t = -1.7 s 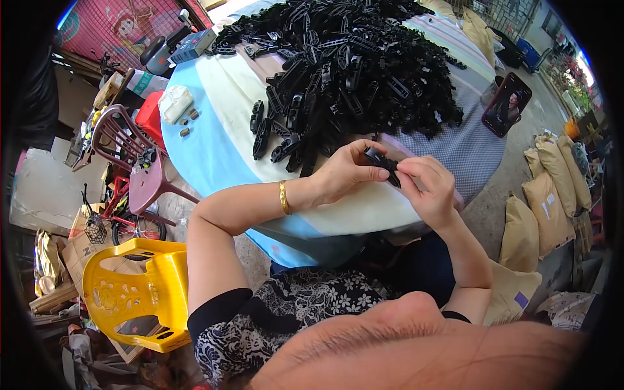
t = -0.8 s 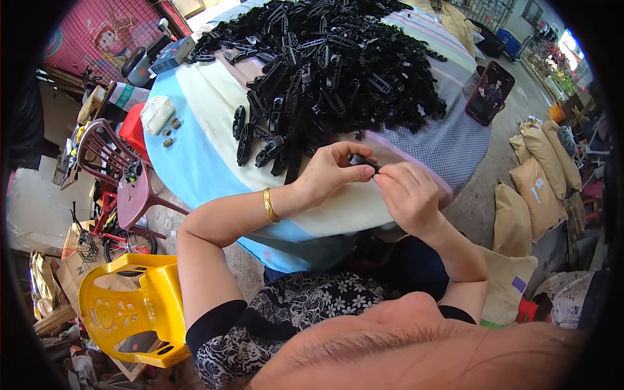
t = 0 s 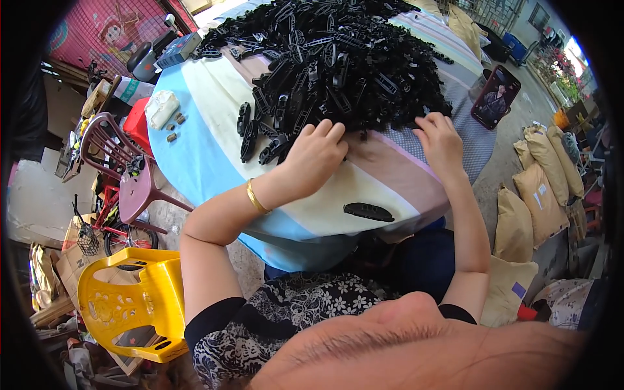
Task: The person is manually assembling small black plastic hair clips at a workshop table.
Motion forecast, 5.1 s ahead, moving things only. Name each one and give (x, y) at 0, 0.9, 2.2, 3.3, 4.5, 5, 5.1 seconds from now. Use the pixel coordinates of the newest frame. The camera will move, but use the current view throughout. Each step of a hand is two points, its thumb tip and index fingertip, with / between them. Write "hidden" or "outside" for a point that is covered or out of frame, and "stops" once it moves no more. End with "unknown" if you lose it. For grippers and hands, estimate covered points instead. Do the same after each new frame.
black plastic hair clip: hidden (368, 156) (377, 185) (375, 201) stops
black plastic hair clip: hidden hidden hidden (368, 161) (366, 172) (382, 169) (377, 182)
left hand: (327, 160)/(334, 152) (360, 142)/(375, 143) (352, 164)/(361, 132) (369, 174)/(375, 152) (367, 187)/(377, 171) (334, 178)/(355, 146) (309, 171)/(332, 148)
right hand: (416, 130)/(418, 121) (388, 161)/(391, 153) (386, 194)/(386, 180) (382, 164)/(387, 160) (380, 182)/(380, 165) (389, 178)/(388, 164) (390, 183)/(388, 172)

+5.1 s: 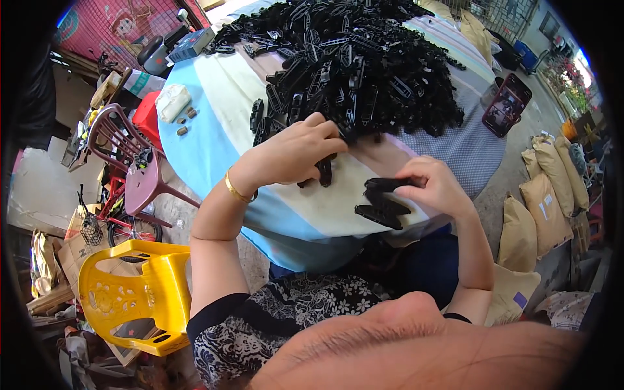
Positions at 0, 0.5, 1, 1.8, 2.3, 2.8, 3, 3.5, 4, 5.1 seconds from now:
black plastic hair clip: (324, 170) (376, 152) (378, 152) (378, 155) (375, 168) (384, 171) (384, 160) (388, 187) stops
black plastic hair clip: hidden hidden hidden hidden hidden hidden hidden hidden (377, 130) (374, 151)
left hand: (322, 170)/(346, 149) (363, 162)/(369, 147) (371, 155)/(374, 139) (374, 157)/(375, 146) (378, 159)/(380, 167) (370, 182)/(385, 159) (369, 176)/(381, 154) (351, 147)/(366, 129) (357, 140)/(373, 120) (372, 162)/(376, 149)
right hand: (402, 187)/(400, 175) (408, 134)/(412, 126) (418, 130)/(420, 128) (395, 161)/(396, 157) (396, 177)/(391, 170) (384, 183)/(387, 160) (390, 179)/(390, 154) (322, 298)/(292, 297) (431, 135)/(436, 127) (395, 148)/(396, 139)

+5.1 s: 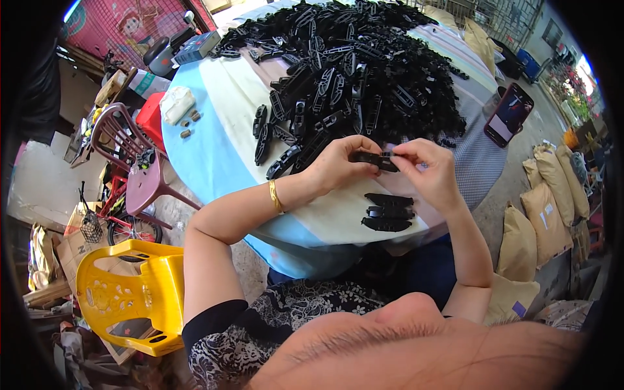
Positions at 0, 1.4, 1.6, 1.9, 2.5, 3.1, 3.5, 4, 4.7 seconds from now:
black plastic hair clip: (375, 160) (392, 174) (386, 194) stops
black plastic hair clip: hidden hidden hidden (368, 137) (372, 173) (383, 175) (394, 167) (383, 188) (383, 188)
left hand: (373, 171)/(377, 158) (371, 171)/(379, 136) (332, 134)/(328, 120) (357, 146)/(362, 130) (381, 190)/(377, 174) (373, 185)/(379, 170) (335, 183)/(349, 133) (334, 156)/(338, 121) (383, 167)/(387, 148)
right hand: (396, 157)/(397, 148) (395, 185)/(396, 168) (431, 142)/(436, 137) (428, 144)/(433, 139) (390, 181)/(390, 176) (390, 186)/(393, 170) (403, 173)/(399, 163) (431, 148)/(436, 143) (405, 161)/(410, 155)

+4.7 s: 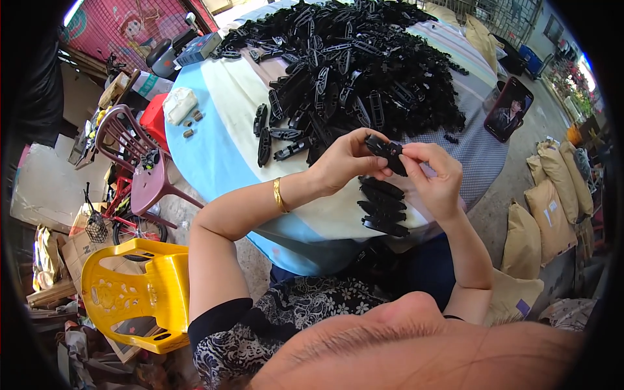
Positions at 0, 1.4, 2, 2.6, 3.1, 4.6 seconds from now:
black plastic hair clip: (387, 154) (380, 173) (387, 176) stops
black plastic hair clip: hidden hidden hidden (379, 153) (376, 152) (398, 172)
left hand: (382, 163)/(385, 144) (374, 188)/(386, 162) (329, 138)/(339, 126) (373, 154)/(380, 141) (375, 157)/(379, 141) (370, 152)/(370, 137)
right hand: (403, 157)/(407, 150) (390, 182)/(393, 164) (447, 139)/(451, 136) (394, 158)/(397, 152) (390, 165)/(389, 159) (447, 127)/(449, 119)

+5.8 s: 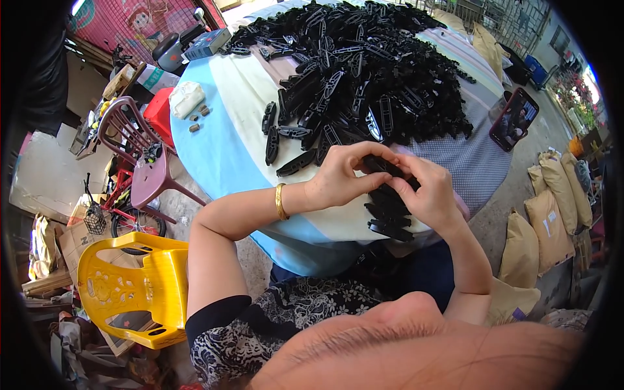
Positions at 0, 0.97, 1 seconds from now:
black plastic hair clip: (386, 168) (413, 172) (413, 172)
left hand: (385, 177)/(392, 156) (387, 157)/(389, 143) (388, 161)/(391, 147)
right hand: (391, 180)/(394, 158) (446, 135)/(448, 128) (441, 138)/(441, 129)

